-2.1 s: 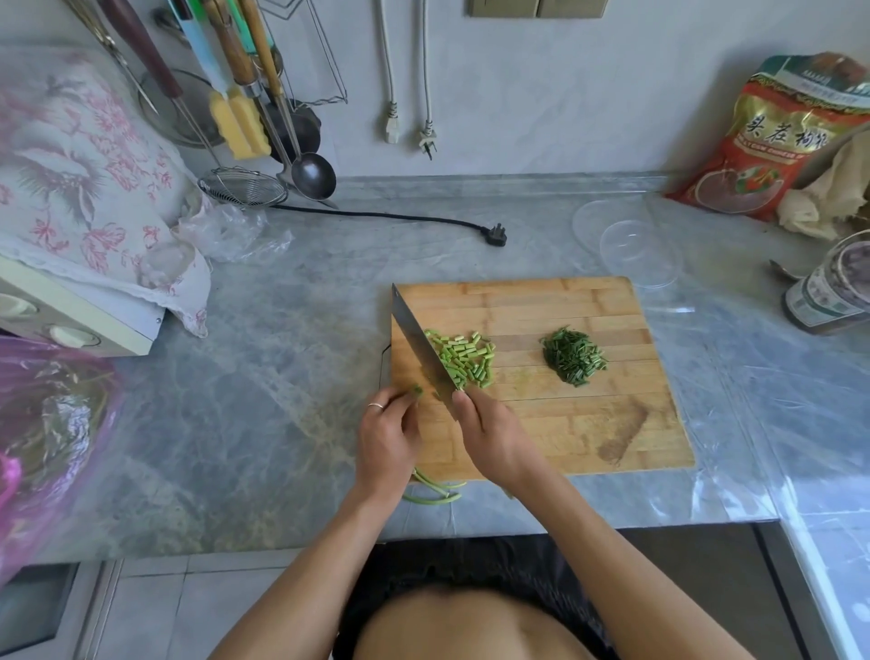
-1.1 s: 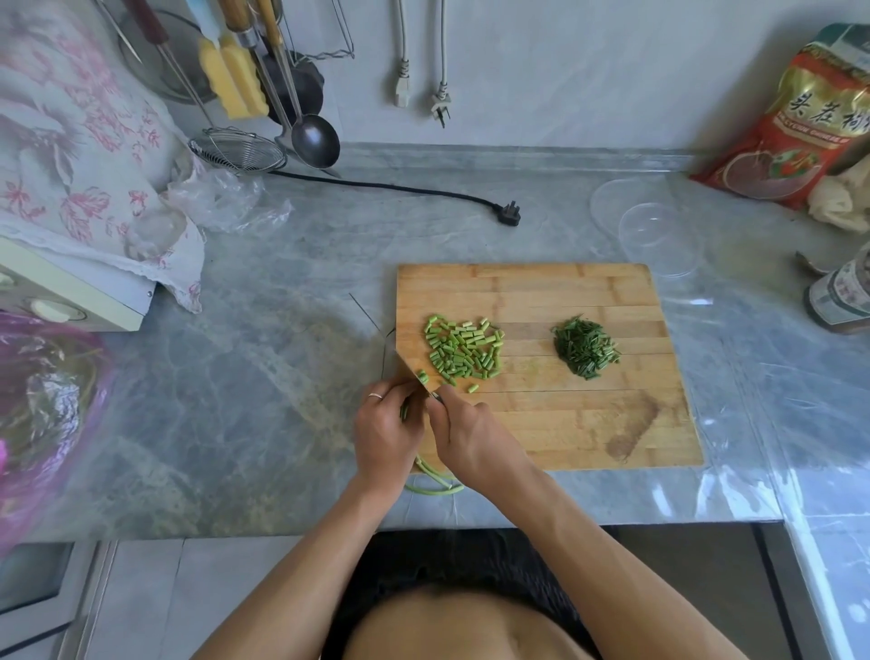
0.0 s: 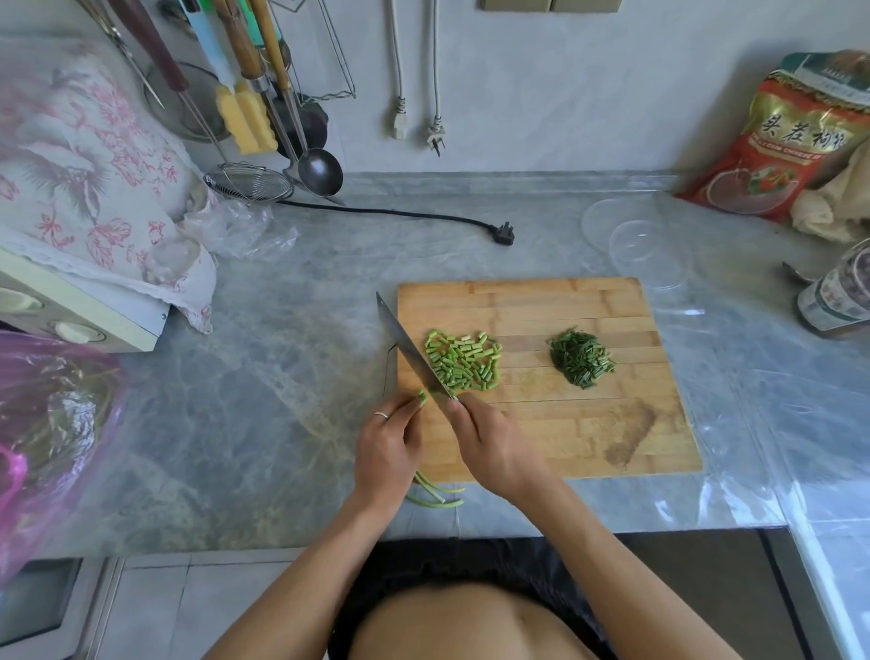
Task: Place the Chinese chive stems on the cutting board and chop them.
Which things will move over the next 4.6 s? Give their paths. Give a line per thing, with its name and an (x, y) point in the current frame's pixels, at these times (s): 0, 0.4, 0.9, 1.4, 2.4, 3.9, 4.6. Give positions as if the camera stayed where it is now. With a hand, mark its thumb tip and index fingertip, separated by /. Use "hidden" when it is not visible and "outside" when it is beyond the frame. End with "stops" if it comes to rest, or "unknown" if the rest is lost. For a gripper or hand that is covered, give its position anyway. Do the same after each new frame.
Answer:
kitchen knife: (416, 354) (404, 373) (398, 367) (403, 348) (412, 375) (422, 356) (408, 375)
right hand: (449, 399)/(464, 430) (442, 418)/(454, 439) (429, 408)/(434, 420) (424, 389)/(429, 408) (447, 421)/(457, 447) (453, 404)/(462, 432) (439, 422)/(448, 445)

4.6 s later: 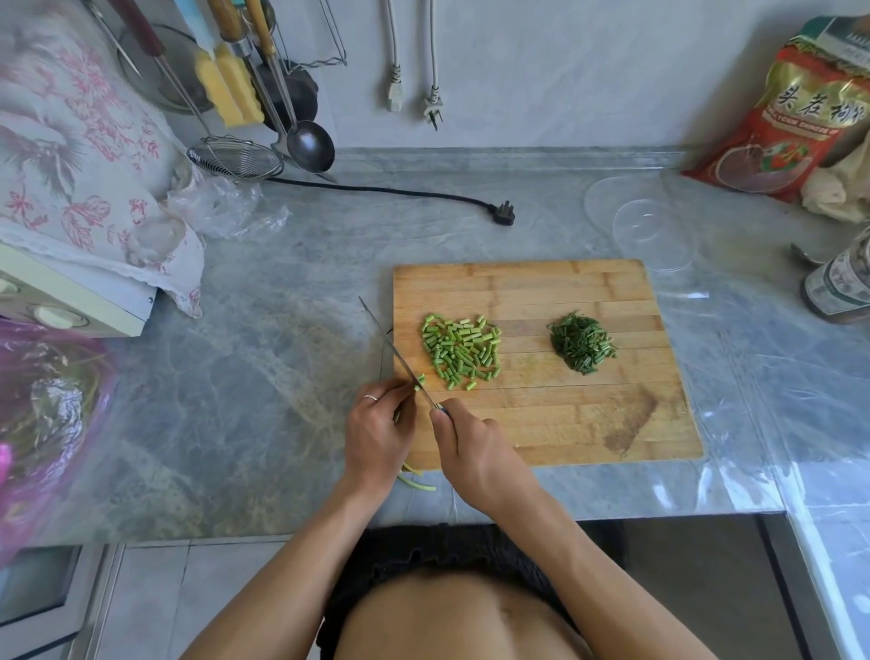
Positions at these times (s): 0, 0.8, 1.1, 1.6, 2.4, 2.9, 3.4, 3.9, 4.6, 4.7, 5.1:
kitchen knife: (404, 362) (397, 341) (412, 342) (417, 342) (423, 361) (411, 365) (402, 355) (409, 342) (434, 344) (433, 345) (433, 353)
bunch of long chive stems: (404, 467) (407, 479) (403, 476) (403, 474) (401, 431) (401, 434) (403, 438) (401, 437) (404, 421) (402, 420) (402, 402)
right hand: (437, 410)/(445, 434) (420, 387)/(428, 407) (440, 389)/(445, 416) (449, 394)/(457, 425) (455, 408)/(467, 439) (443, 416)/(454, 447) (424, 399)/(431, 421) (436, 389)/(438, 414) (464, 395)/(472, 429) (465, 400)/(473, 431) (464, 406)/(475, 440)

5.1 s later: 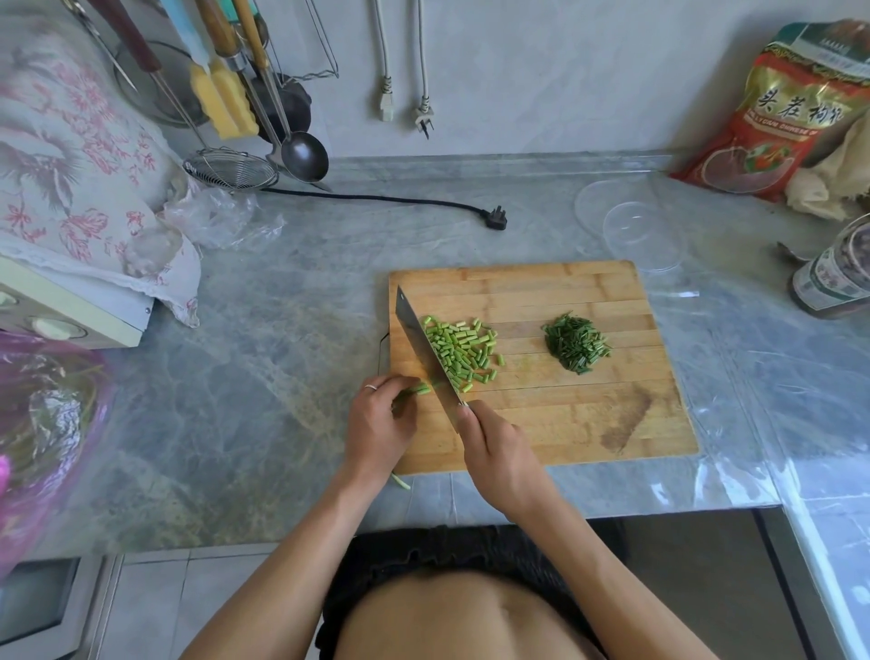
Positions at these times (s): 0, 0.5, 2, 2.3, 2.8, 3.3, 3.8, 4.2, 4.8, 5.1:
kitchen knife: (428, 355) (414, 363) (422, 351) (418, 365) (412, 365) (412, 343) (403, 350) (433, 346) (436, 354) (434, 347)
bunch of long chive stems: (400, 406) (398, 412) (383, 411) (393, 420) (397, 425) (396, 417) (395, 416) (396, 414) (396, 417) (382, 427)
short chive stem piece: hidden hidden hidden hidden hidden hidden hidden hidden (400, 389) (364, 386)
left hand: (409, 398)/(420, 383) (403, 401)/(417, 392) (399, 405)/(401, 390) (404, 409)/(408, 395) (403, 412)/(411, 393) (407, 402)/(406, 392) (404, 406)/(401, 393) (413, 411)/(403, 394) (401, 410)/(399, 413) (358, 394)/(358, 398)
right hand: (460, 407)/(472, 440) (444, 414)/(449, 443) (454, 398)/(457, 434) (448, 411)/(458, 446) (441, 414)/(449, 442) (445, 394)/(455, 427) (440, 401)/(453, 433) (466, 401)/(474, 436) (470, 409)/(477, 445) (467, 399)/(475, 437)

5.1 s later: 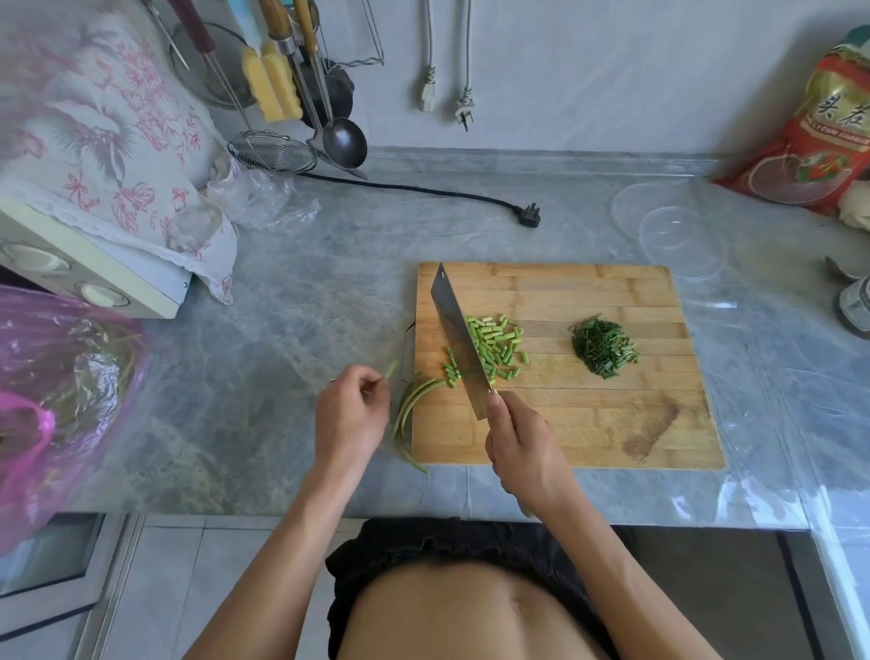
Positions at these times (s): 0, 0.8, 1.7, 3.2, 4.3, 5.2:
kitchen knife: (461, 339) (452, 340) (449, 349) (467, 335) (548, 327) (536, 303)
bunch of long chive stems: (402, 415) (405, 409) (377, 407) (425, 406) (512, 401) (512, 401)
short chive stem piece: (387, 373) (361, 385) stops
left hand: (381, 381)/(380, 384) (425, 395)/(417, 383) (385, 384)/(378, 381) (416, 392)/(425, 383) (531, 376)/(496, 310) (520, 345)/(495, 289)
right hand: (490, 392)/(496, 431) (484, 390)/(487, 429) (476, 397)/(481, 435) (508, 367)/(514, 401) (567, 377)/(571, 403) (559, 347)/(562, 383)

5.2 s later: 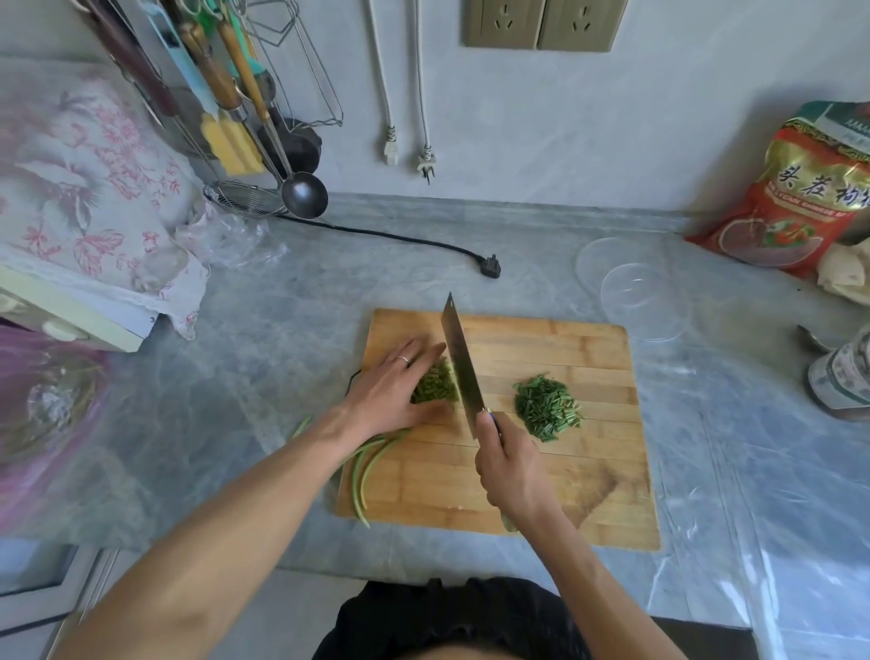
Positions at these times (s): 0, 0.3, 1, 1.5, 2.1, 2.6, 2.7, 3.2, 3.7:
kitchen knife: (464, 365) (460, 365) (490, 433) (486, 462) (482, 467) (484, 469) (483, 469) (480, 476) (457, 489)
bunch of long chive stems: (362, 463) (362, 463) (414, 513) (387, 515) (381, 528) (373, 530) (372, 531) (399, 532) (383, 546)
left hand: (453, 403)/(440, 342) (381, 417)/(375, 404) (404, 476)/(426, 454) (410, 458)/(422, 451) (420, 481)/(421, 472) (405, 467)/(409, 459) (415, 473)/(417, 453) (431, 477)/(449, 466) (409, 487)/(438, 475)
right hand: (481, 412)/(484, 449) (488, 422)/(490, 457) (511, 497)/(517, 539) (492, 532)/(487, 574) (481, 538)/(470, 580) (482, 539)/(473, 581) (482, 540)/(473, 582) (478, 550)/(476, 598) (461, 564)/(461, 610)

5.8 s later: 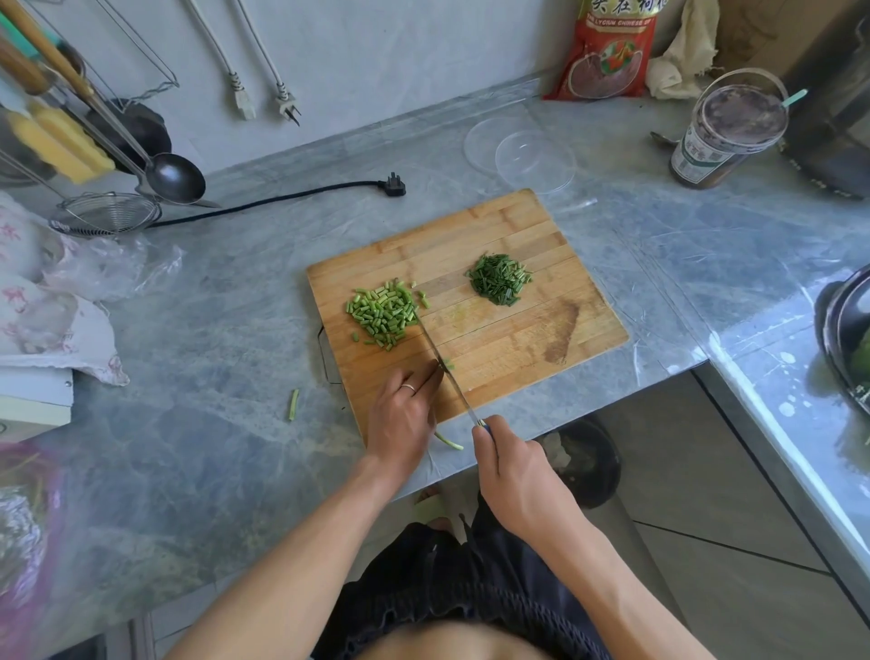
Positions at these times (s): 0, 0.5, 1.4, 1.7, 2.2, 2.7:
right hand: (474, 427)/(486, 452) (475, 428)/(490, 454) (478, 432)/(487, 452) (471, 424)/(476, 435) (490, 413)/(502, 445) (495, 444)/(495, 466)

